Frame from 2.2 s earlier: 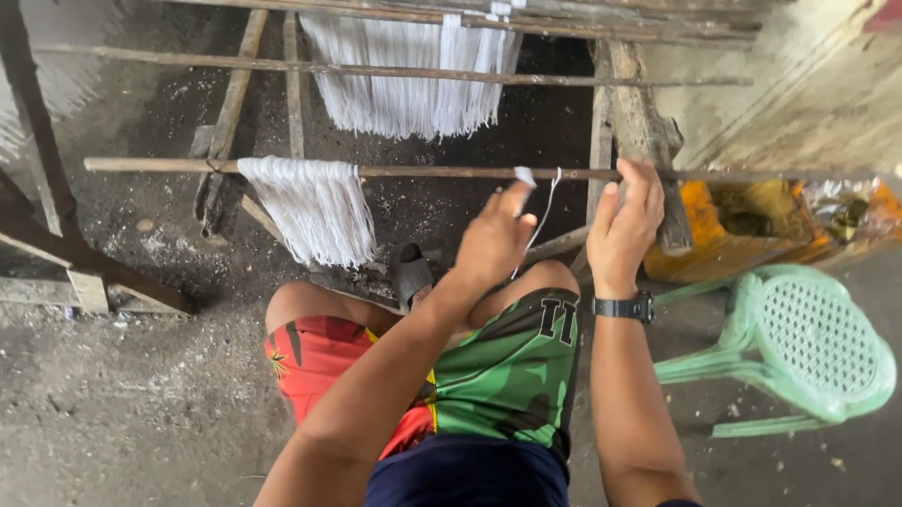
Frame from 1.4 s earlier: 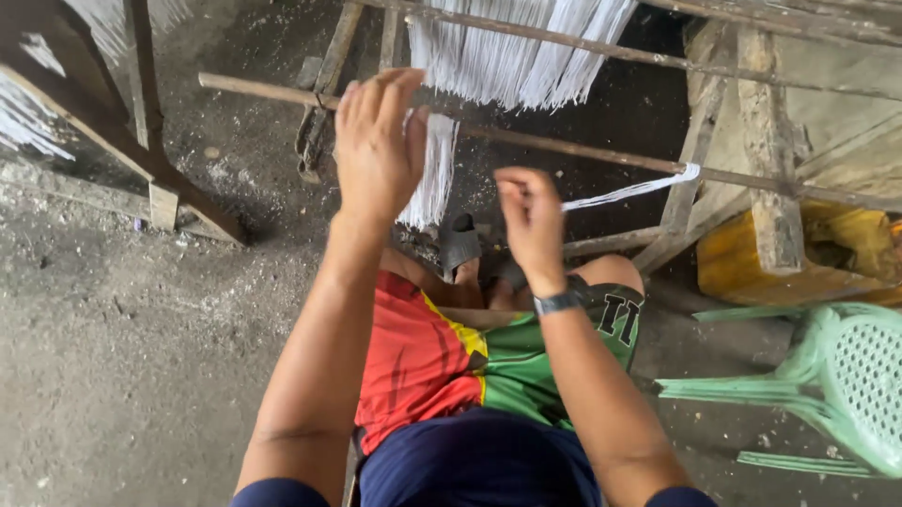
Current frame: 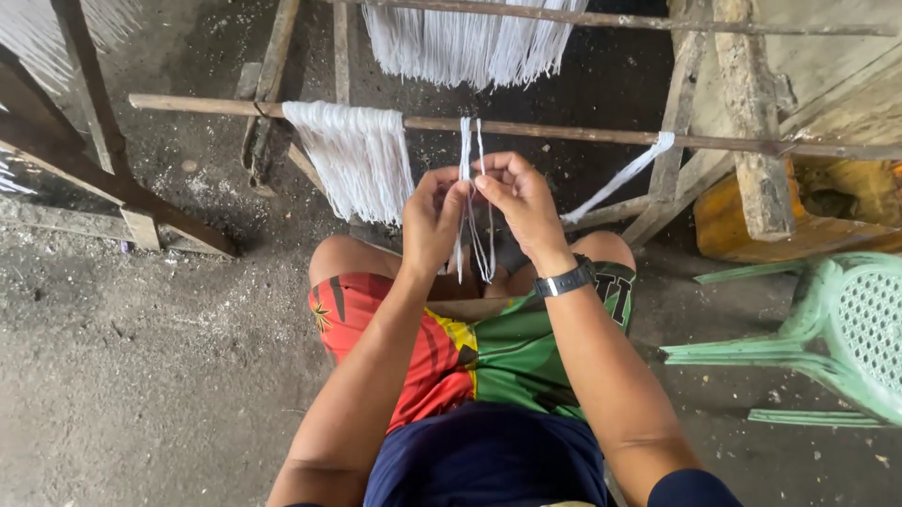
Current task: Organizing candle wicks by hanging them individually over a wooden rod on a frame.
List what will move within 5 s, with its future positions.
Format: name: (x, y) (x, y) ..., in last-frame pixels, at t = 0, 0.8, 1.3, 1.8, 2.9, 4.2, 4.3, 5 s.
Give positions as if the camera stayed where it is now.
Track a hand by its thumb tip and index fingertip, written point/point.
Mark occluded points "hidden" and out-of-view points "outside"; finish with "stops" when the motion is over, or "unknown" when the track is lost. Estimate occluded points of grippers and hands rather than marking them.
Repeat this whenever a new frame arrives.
small bunch of white wicks: (472, 190) (477, 196) (481, 198) (483, 199) (498, 195) (501, 196) (495, 196) (517, 192)
left hand: (464, 184)/(464, 175) (466, 204)/(464, 208) (469, 202)/(469, 204) (477, 230)/(474, 227) (447, 265)/(449, 266) (457, 242)/(453, 244) (464, 212)/(462, 212) (464, 239)/(469, 245)
right hand: (477, 179)/(479, 162) (480, 185)/(479, 180) (480, 182)/(475, 178) (464, 204)/(467, 195) (494, 207)/(499, 198) (499, 214)/(505, 208) (491, 219)/(500, 210) (520, 208)/(521, 200)

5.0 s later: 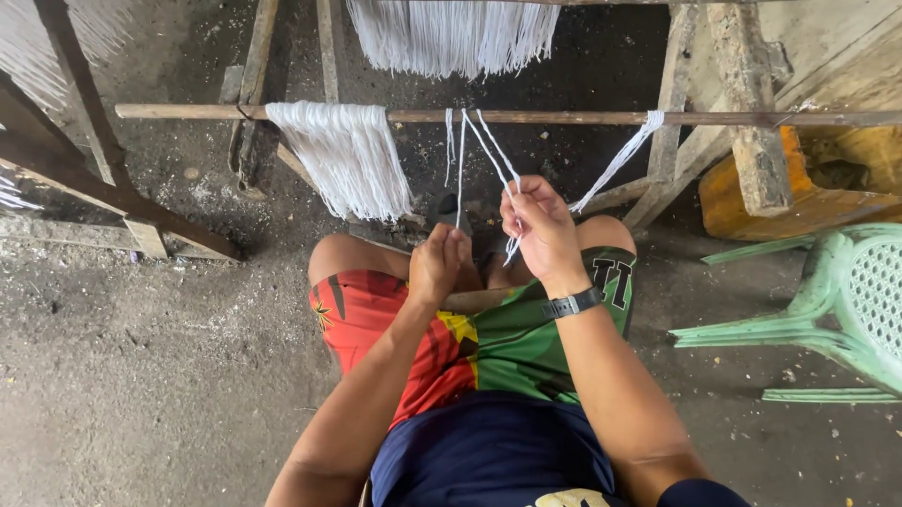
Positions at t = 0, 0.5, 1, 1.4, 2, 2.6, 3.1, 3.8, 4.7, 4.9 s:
small bunch of white wicks: (503, 180) (564, 157) (498, 160) (505, 154) (500, 129) (643, 126) (597, 177) hidden hidden hidden
small bunch of white wicks: hidden hidden hidden hidden hidden hidden hidden (445, 161) (486, 142) (489, 151)
left hand: (459, 231)/(464, 238) (454, 237)/(458, 243) (438, 186)/(432, 161) (452, 140)/(451, 139) (457, 140)/(459, 141) (626, 170)/(622, 126) (470, 234)/(467, 205) (371, 174)/(374, 140) (436, 164)/(446, 164) (446, 188)/(450, 182)
right hand: (510, 197)/(511, 189) (562, 165)/(572, 161) (506, 179)/(504, 166) (514, 154)/(507, 143) (619, 142)/(616, 115) (733, 110)/(729, 81) (628, 154)/(614, 134) (452, 134)/(458, 131) (516, 152)/(513, 148) (512, 174)/(516, 170)

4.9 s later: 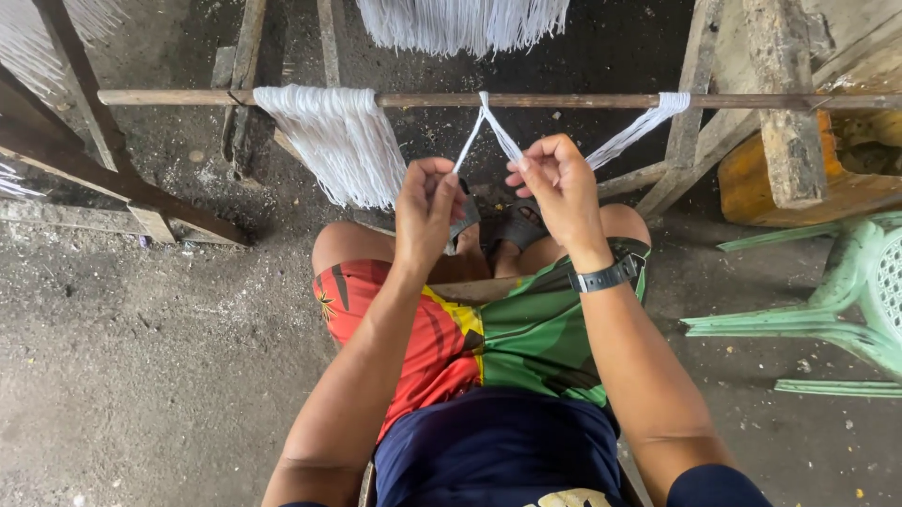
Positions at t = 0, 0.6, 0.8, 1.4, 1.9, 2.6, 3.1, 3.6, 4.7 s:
small bunch of white wicks: (496, 138) (492, 174) (491, 170) (487, 154) (494, 168) stops
single white wick: hidden hidden hidden (449, 129) (450, 152) stops
left hand: (451, 178)/(455, 172) (488, 157)/(480, 157) (481, 154)/(482, 159) (433, 145)/(450, 148) (453, 250)/(448, 254) (484, 189)/(483, 190) (486, 213)/(482, 213) (473, 225)/(464, 224) (484, 178)/(485, 169)
right hand: (521, 163)/(525, 158) (488, 180)/(490, 179) (496, 175)/(501, 154) (480, 145)/(477, 129) (491, 174)/(486, 162) (490, 178)/(490, 164) (478, 185)/(477, 175) (485, 212)/(483, 199) (504, 208)/(495, 200)

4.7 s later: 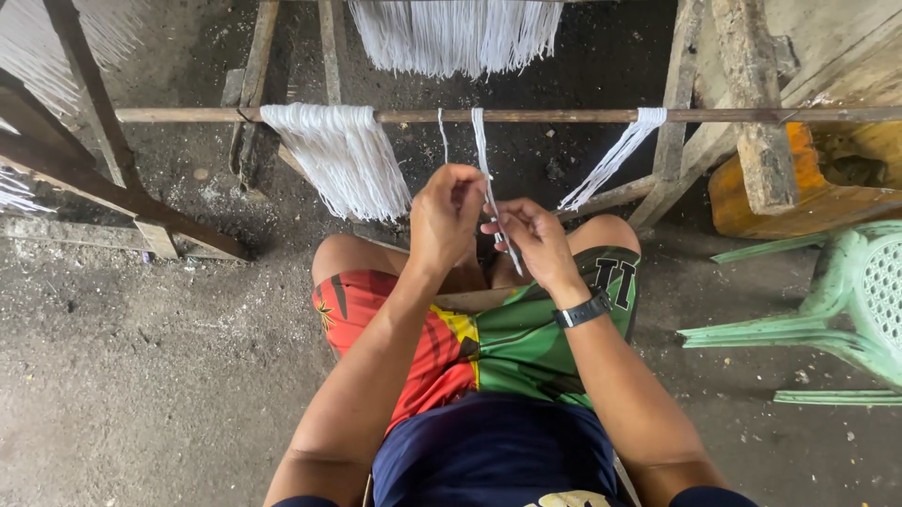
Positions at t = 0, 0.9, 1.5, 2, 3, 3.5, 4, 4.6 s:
small bunch of white wicks: (489, 183) (482, 185) (481, 185) (485, 178) (483, 156) (491, 164) (497, 185) (502, 188)
left hand: (478, 186)/(479, 178) (480, 223)/(486, 222) (482, 261)/(478, 259) (475, 225)/(482, 229) (477, 150)/(465, 138) (454, 142)/(454, 147) (483, 185)/(487, 188) (496, 203)/(489, 199)
right hand: (498, 215)/(490, 208) (490, 211)/(490, 206) (471, 196)/(476, 196) (487, 206)/(486, 200) (500, 169)/(507, 134) (498, 128)/(499, 132) (498, 186)/(499, 174) (504, 187)/(506, 180)

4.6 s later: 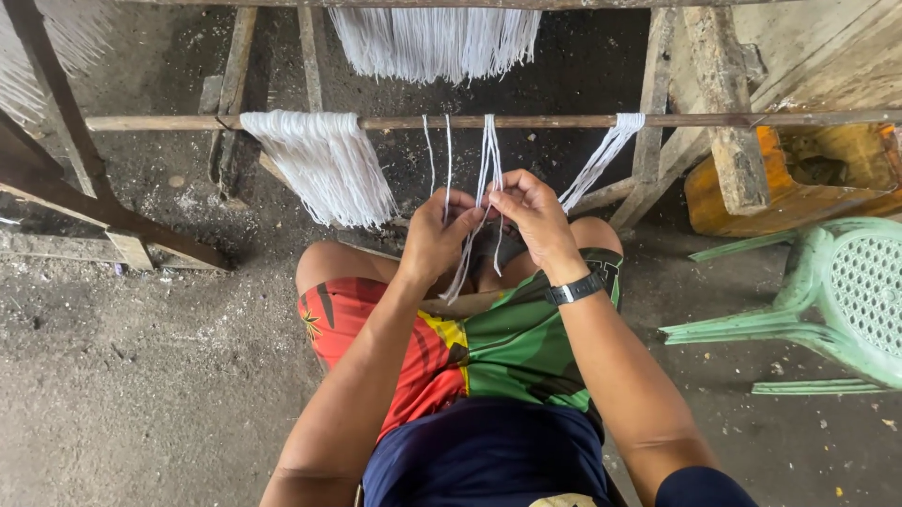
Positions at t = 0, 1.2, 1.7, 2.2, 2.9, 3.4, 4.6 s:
small bunch of white wicks: (599, 159) (599, 159) (599, 159) (636, 179) (671, 165) stops
small bunch of white wicks: (486, 194) (620, 199) (600, 163) hidden hidden hidden hidden
small bunch of white wicks: hidden hidden hidden hidden hidden (377, 171) (449, 162)
left hand: (480, 210)/(474, 206) (444, 277)/(448, 280) (445, 282)/(450, 282) (460, 299)/(456, 301) (355, 180)/(362, 169) (355, 186)/(352, 155) (451, 254)/(441, 220)
right hand: (488, 194)/(490, 187) (662, 156)/(641, 156) (666, 159)/(674, 151) (697, 116)/(696, 102) (456, 193)/(456, 177) (377, 151)/(383, 145) (658, 258)/(652, 288)

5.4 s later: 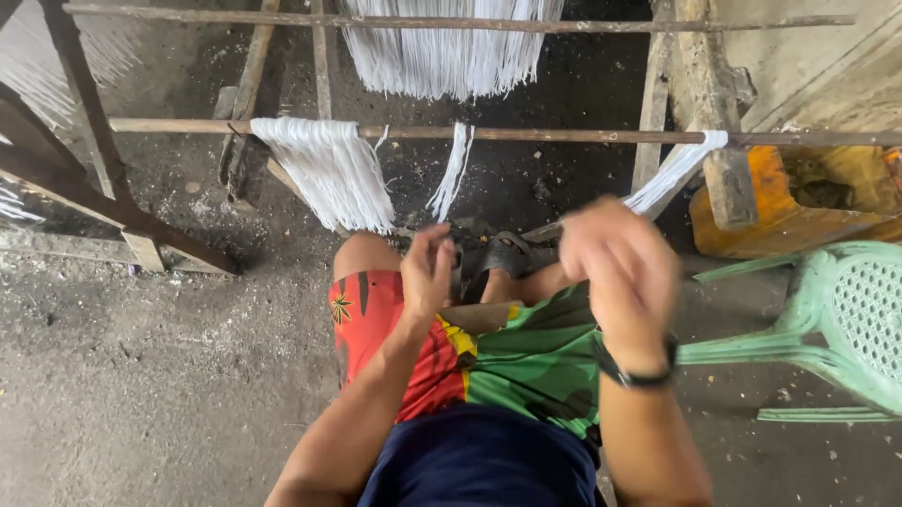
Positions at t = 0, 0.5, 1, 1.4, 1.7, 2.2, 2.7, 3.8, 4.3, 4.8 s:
single white wick: (468, 152) (491, 176) (504, 155) (504, 155) (505, 166) (497, 172) (500, 166) (503, 169) (494, 174) (498, 177)
small bunch of white wicks: (451, 172) (471, 200) (467, 189) (469, 191) (460, 196) (458, 196) (462, 196) (463, 191) stops
left hand: (445, 241)/(444, 228) (470, 184)/(462, 175) (443, 190)/(459, 198) (451, 173)/(456, 164) (459, 167)/(458, 164) (466, 176)/(452, 171) (458, 185)/(454, 178) (462, 191)/(455, 180) (464, 229)/(457, 232) (462, 246)/(465, 254)
right hand: (568, 197)/(554, 191) (488, 156)/(485, 150) (488, 160)/(477, 157) (474, 181)/(477, 167) (481, 172)/(473, 162) (464, 178)/(469, 167) (469, 171)/(471, 164) (478, 163)/(478, 156) (466, 189)/(467, 180) (476, 186)/(474, 182)

